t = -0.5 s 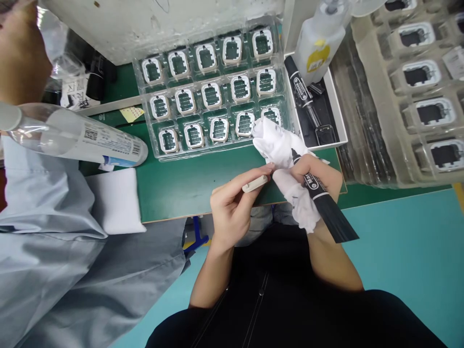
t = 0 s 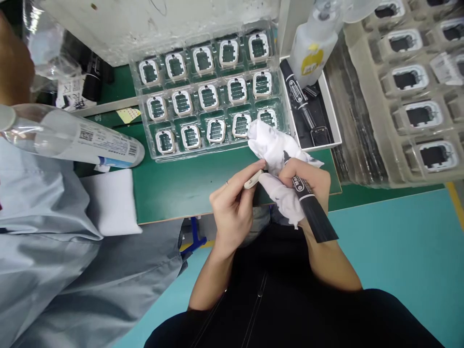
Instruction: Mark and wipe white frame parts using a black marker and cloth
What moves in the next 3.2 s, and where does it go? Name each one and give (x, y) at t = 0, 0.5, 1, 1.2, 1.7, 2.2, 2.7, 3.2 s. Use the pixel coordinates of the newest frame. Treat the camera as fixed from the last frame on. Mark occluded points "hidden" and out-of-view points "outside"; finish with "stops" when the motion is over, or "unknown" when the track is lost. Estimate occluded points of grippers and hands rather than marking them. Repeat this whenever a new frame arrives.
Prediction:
black marker: (311, 205) (309, 207) (306, 209) (307, 208) (303, 210) (311, 207) (321, 207) (319, 207)

